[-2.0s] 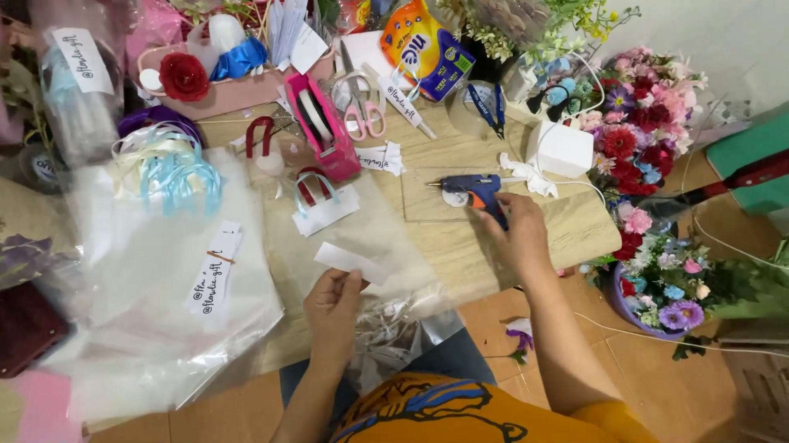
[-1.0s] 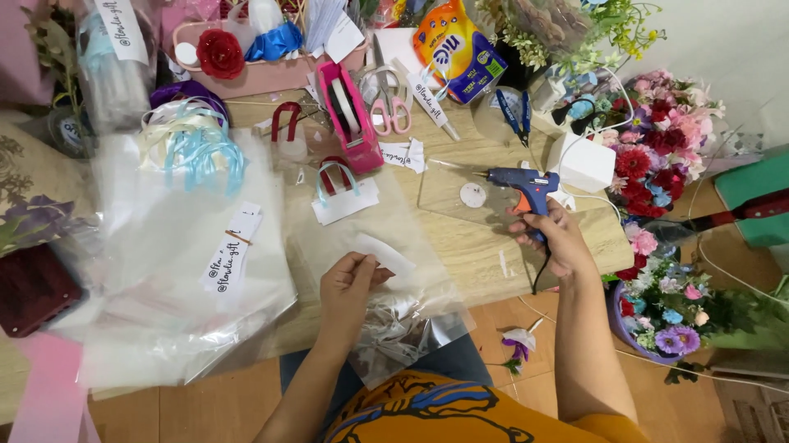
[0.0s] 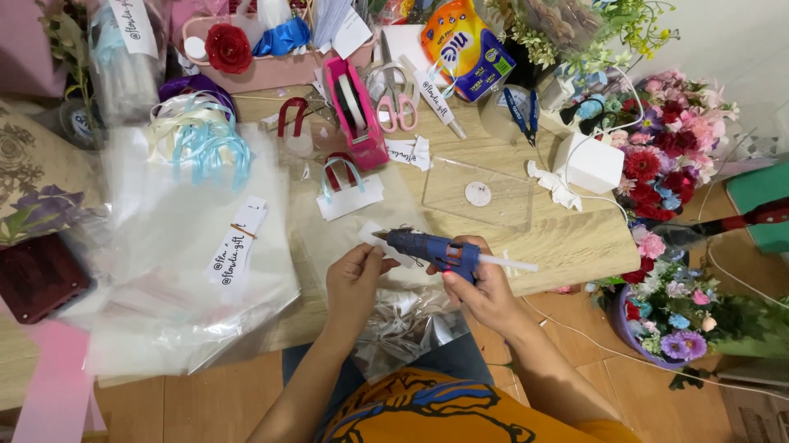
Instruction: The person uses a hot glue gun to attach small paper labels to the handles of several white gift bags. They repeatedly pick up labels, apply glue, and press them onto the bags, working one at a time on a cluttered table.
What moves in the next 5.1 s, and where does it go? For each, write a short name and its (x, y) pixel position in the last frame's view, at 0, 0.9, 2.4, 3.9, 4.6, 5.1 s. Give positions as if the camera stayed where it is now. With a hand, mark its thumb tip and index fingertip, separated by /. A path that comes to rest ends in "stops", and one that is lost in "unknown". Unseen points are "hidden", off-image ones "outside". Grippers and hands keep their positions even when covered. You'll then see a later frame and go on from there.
blue hot glue gun: (434, 250) (447, 257) (493, 198) stops
white paper label: (383, 242) (360, 233) (354, 264) (348, 200) stops
left hand: (378, 249)/(390, 241) (346, 245)/(360, 240) (361, 267)/(370, 271) (372, 244)/(346, 219) (371, 241)/(341, 210) (371, 246)/(334, 209)
right hand: (447, 272)/(447, 247) (458, 278)/(458, 259) (487, 221)/(489, 216) (377, 198)/(376, 196) (371, 193)/(372, 191) (366, 233)/(337, 201)

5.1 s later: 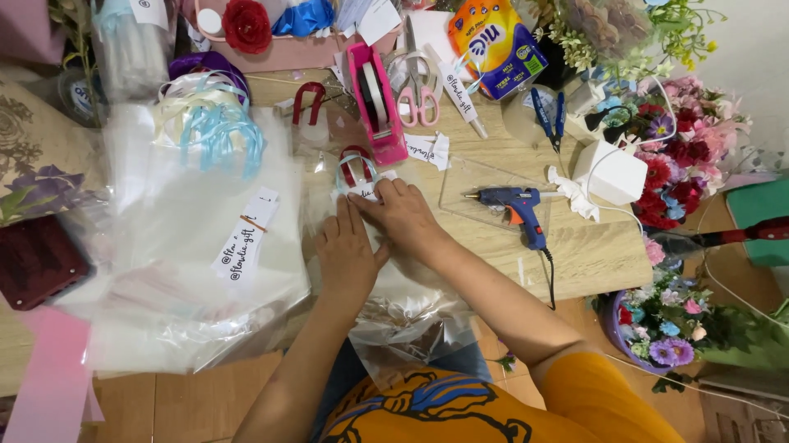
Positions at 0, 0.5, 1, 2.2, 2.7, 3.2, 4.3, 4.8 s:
clear gift bag with light blue handles: hidden hidden hidden hidden (232, 236) (232, 234) (383, 266) (383, 261)
rubber-banded stack of labels: (247, 235) (247, 235) (247, 235) (247, 235) (259, 216) (235, 223) (183, 248) (183, 248)
left hand: (387, 246)/(352, 205) (392, 240)/(350, 207) (395, 267)/(362, 234) (189, 261)/(145, 248) (268, 245)/(245, 218) (234, 246)/(221, 222) (343, 274)/(337, 252) (394, 306)/(377, 270)
right hand: (382, 231)/(355, 197) (400, 207)/(383, 190) (404, 259)/(398, 233) (439, 264)/(433, 251) (301, 260)/(289, 259) (293, 244)/(294, 251) (435, 246)/(432, 245) (466, 261)/(452, 231)

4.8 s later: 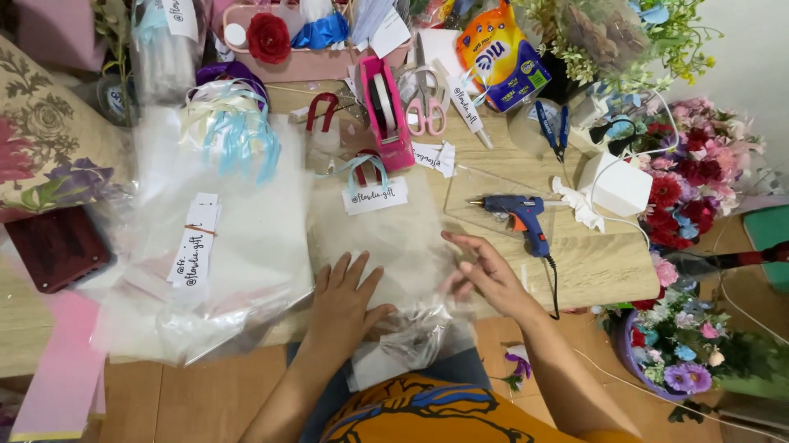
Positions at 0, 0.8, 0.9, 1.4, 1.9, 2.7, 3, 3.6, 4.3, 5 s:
clear gift bag with light blue handles: (385, 261) (393, 274) (391, 275) (388, 276) (389, 275) (399, 276) (401, 274) (391, 280) (394, 279) (400, 283)
left hand: (395, 306)/(379, 271) (340, 200)/(335, 192) (319, 196)/(319, 193) (319, 193)/(316, 196) (342, 194)/(333, 183) (367, 174)/(366, 172) (376, 184)/(376, 185) (364, 161)/(371, 161) (348, 179)/(354, 164) (401, 221)/(389, 206)
right hand: (466, 262)/(453, 233) (452, 314)/(448, 278) (450, 315)/(448, 277) (432, 282)/(427, 261) (418, 280)/(409, 262) (426, 275)/(417, 259) (422, 254)/(418, 237) (389, 183)/(388, 174) (403, 193)/(403, 187) (401, 193)/(390, 183)

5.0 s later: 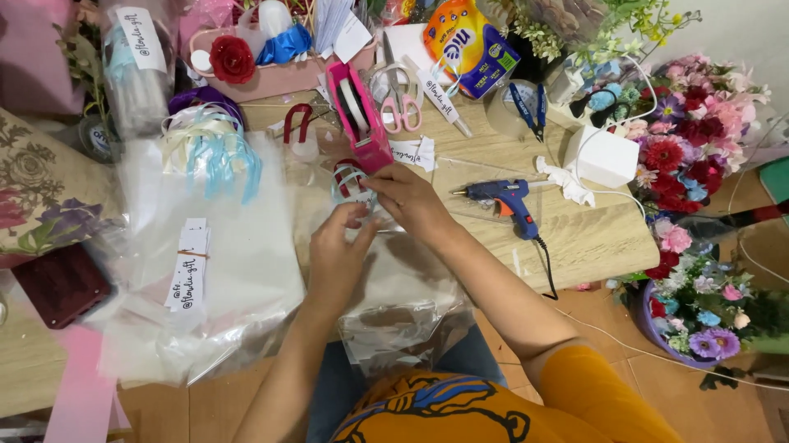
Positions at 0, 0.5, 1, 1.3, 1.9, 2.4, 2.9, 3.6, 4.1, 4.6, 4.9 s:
blue hot glue gun: (505, 194) (505, 194) (504, 194) (507, 189) (484, 200) (447, 215) (444, 216) (478, 193) (512, 185) stops
left hand: (380, 219)/(367, 206) (348, 217)/(350, 212) (359, 220)/(361, 210) (362, 220)/(361, 212) (370, 212)/(366, 213) (372, 209)/(367, 211) (372, 209)/(368, 212) (370, 212)/(365, 214) (343, 214)/(341, 218) (358, 218)/(355, 222) (358, 218)/(353, 224)
right hand: (379, 191)/(366, 183) (458, 193)/(458, 181) (508, 215)/(523, 208) (516, 202)/(528, 199) (495, 220)/(498, 221) (456, 238)/(461, 214) (451, 236)/(455, 213) (483, 215)/(493, 200) (523, 196)/(531, 195) (387, 218)/(389, 211) (354, 215)/(359, 211)

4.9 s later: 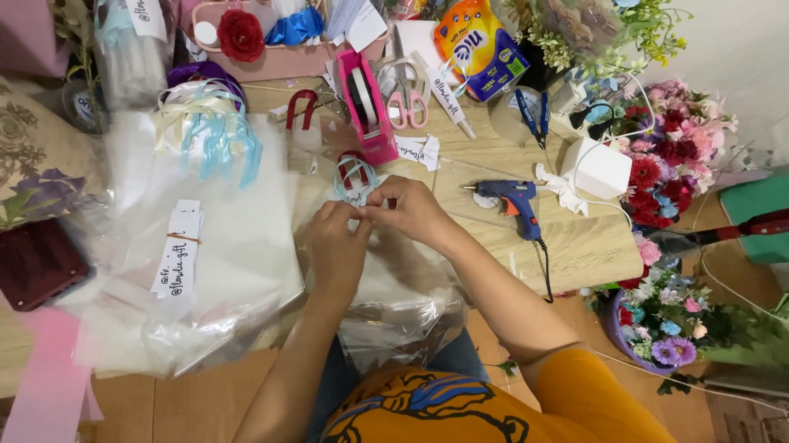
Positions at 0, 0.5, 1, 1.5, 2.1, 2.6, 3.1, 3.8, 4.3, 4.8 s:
white paper label: hidden hidden hidden hidden hidden hidden hidden (197, 249) (287, 253) (363, 245)
left hand: (365, 214)/(360, 220) (359, 241)/(351, 235) (358, 240)/(340, 218) (360, 241)/(344, 211) (360, 240)/(343, 210) (288, 237)/(277, 224) (194, 272)/(165, 260) (180, 269)/(182, 263) (291, 265)/(277, 255) (364, 255)/(362, 242)
right hand: (361, 211)/(365, 207) (357, 188)/(356, 190) (344, 186)/(347, 191) (343, 186)/(341, 188) (359, 175)/(355, 178) (455, 209)/(449, 217) (432, 248)/(425, 246) (422, 253)/(415, 248) (516, 217)/(531, 211) (529, 211)/(536, 203)

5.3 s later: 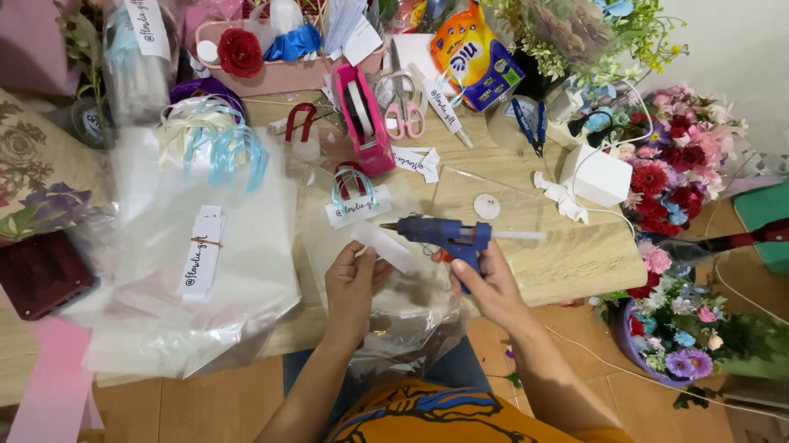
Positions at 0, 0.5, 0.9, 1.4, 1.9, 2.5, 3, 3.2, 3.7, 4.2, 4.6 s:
blue hot glue gun: (446, 235) (423, 240) (432, 250) (440, 254) (530, 194) (515, 203) stops
white paper label: (382, 245) (376, 245) (368, 239) (356, 235) (348, 265) (342, 264) (355, 259) (358, 258) (360, 254) (361, 220) (359, 209)
left hand: (370, 251)/(377, 237) (363, 252)/(366, 235) (354, 246)/(357, 231) (343, 245)/(346, 229) (340, 271)/(340, 259) (344, 269)/(355, 270) (358, 267)/(372, 264) (360, 267)/(376, 265) (361, 264)/(375, 264) (377, 264)/(365, 271) (371, 247)/(352, 228)
right hand: (455, 262)/(455, 240) (429, 265)/(432, 255) (442, 273)/(442, 258) (452, 282)/(452, 259) (537, 212)/(534, 218) (528, 213)/(539, 216) (398, 255)/(395, 262) (395, 261)/(396, 262) (397, 257)/(398, 257) (392, 220)/(390, 214) (388, 207)/(385, 206)

